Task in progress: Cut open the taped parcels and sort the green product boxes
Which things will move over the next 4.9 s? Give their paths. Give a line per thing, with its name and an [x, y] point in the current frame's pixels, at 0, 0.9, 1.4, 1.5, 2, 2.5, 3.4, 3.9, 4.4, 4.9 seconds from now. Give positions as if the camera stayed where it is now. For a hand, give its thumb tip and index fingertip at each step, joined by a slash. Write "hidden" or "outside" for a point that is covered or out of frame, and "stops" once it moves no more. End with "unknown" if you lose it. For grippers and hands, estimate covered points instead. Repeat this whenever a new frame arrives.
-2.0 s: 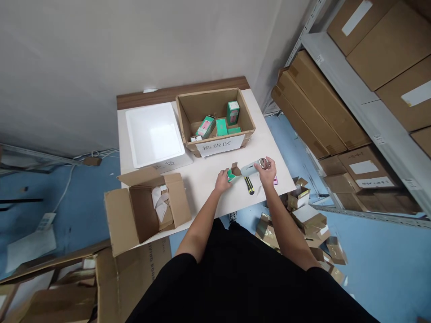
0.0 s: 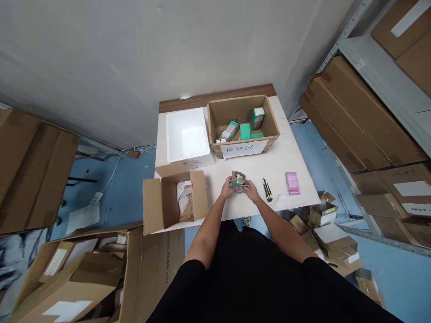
green and pink product box: [238, 183] [225, 111] [222, 126] stops
open cardboard box with packing paper: [177, 197] [177, 197] [177, 197] [177, 197] [183, 201] [189, 197] [224, 201] [326, 212] [406, 305] hidden
left hand: [238, 189]/[234, 178] [224, 118]/[216, 107] [204, 120]/[193, 106] [195, 122]/[185, 108] [173, 205]/[167, 194] [187, 231]/[183, 215] [222, 236]/[223, 230] [305, 241]/[309, 239] [373, 291]/[386, 288] [333, 240]/[341, 227]
right hand: [239, 188]/[244, 183] [222, 117]/[227, 113] [217, 117]/[220, 107] [210, 123]/[211, 112] [181, 195]/[174, 184] [192, 231]/[196, 213] [237, 233]/[238, 234] unknown

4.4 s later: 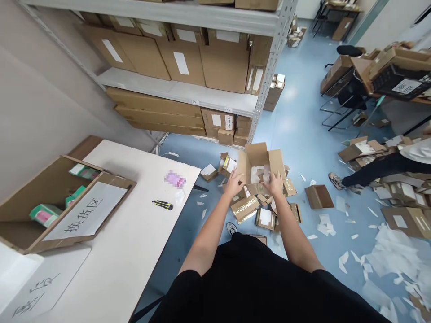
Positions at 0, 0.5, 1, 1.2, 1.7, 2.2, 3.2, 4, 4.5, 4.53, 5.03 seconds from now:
left hand: [243, 184]/[244, 176] [187, 194]/[180, 183] outside outside outside outside unknown
right hand: [262, 180]/[265, 175] [196, 186]/[192, 173] outside outside outside outside unknown

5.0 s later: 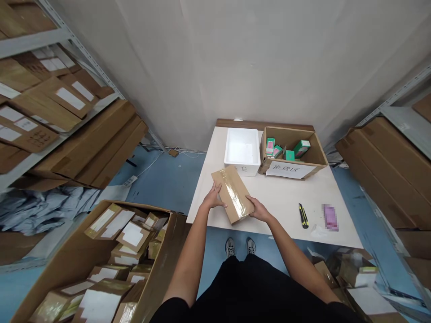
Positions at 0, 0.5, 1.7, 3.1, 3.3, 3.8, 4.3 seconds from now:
long taped cardboard parcel: [232, 194] [235, 190] [252, 194] [249, 196] [250, 197] [250, 196] [249, 193]
yellow and black utility knife: [303, 215] [303, 215] [292, 195] [245, 179] [246, 180] [249, 186] [261, 202]
left hand: [227, 206]/[221, 183] [231, 202]/[222, 181] [247, 211]/[237, 183] stops
right hand: [251, 214]/[245, 195] [261, 203]/[263, 189] [288, 200]/[290, 195] [248, 185]/[245, 176] [247, 188]/[245, 178] [253, 198]/[247, 182] [264, 211]/[258, 199]

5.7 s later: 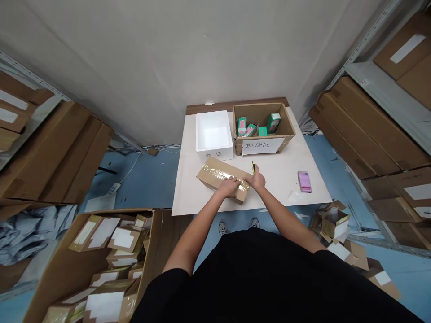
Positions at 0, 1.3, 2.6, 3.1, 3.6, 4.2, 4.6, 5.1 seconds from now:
yellow and black utility knife: [255, 169] [258, 182] [257, 176] [262, 183] [258, 182] [254, 183] [270, 179] [250, 169]
left hand: [235, 197]/[242, 184] [243, 199]/[241, 179] [244, 200]/[238, 179] [245, 195]/[241, 179] [241, 181]/[237, 166] [241, 178]/[238, 167] [242, 178]/[238, 167] [220, 175]/[214, 168]
right hand: [244, 178]/[255, 165] [258, 185]/[262, 188] [253, 179]/[261, 180] [259, 183]/[266, 189] [258, 184]/[255, 180] [255, 187]/[254, 179] [267, 183]/[269, 177] [240, 173]/[249, 167]

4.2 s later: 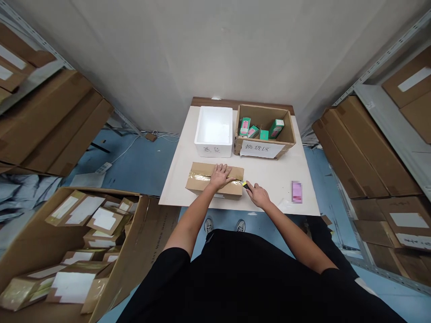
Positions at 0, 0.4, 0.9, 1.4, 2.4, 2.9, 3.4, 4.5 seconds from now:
long taped cardboard parcel: [215, 179] [216, 180] [212, 175] [217, 176] [200, 178] stops
yellow and black utility knife: [246, 186] [263, 184] [245, 171] [234, 163] [229, 160] [233, 178] [235, 179] [237, 190]
left hand: [235, 179]/[233, 167] [235, 178]/[233, 167] [214, 172]/[209, 164] [210, 196]/[223, 183] [216, 193]/[217, 177] [215, 195]/[216, 177] stops
right hand: [247, 189]/[247, 181] [260, 188]/[262, 182] [234, 174]/[244, 168] [225, 169]/[235, 161] [219, 169]/[230, 161] [231, 180]/[235, 183] [231, 180]/[238, 185] [229, 187]/[237, 194]

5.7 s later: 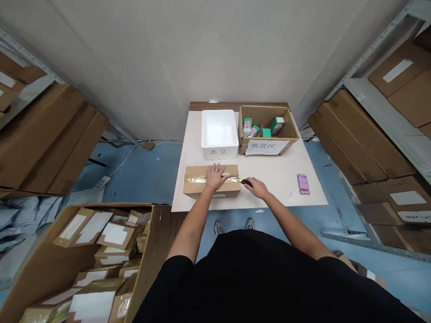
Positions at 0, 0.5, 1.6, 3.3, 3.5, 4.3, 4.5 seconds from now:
long taped cardboard parcel: [211, 180] [212, 180] [246, 187] [215, 182] [212, 184] [229, 175] [233, 174]
yellow and black utility knife: [246, 182] [256, 178] [263, 165] [231, 184] [221, 192] [251, 175] [248, 159]
left hand: [230, 179]/[226, 165] [230, 177]/[226, 165] [244, 194]/[233, 177] [210, 191]/[201, 188] [206, 184]/[193, 172] [228, 180]/[219, 161] [233, 176]/[222, 160]
right hand: [245, 184]/[245, 182] [256, 180]/[257, 178] [257, 168]/[259, 169] [223, 182]/[225, 179] [212, 190]/[214, 189] [246, 173]/[248, 174] [243, 160]/[245, 161]

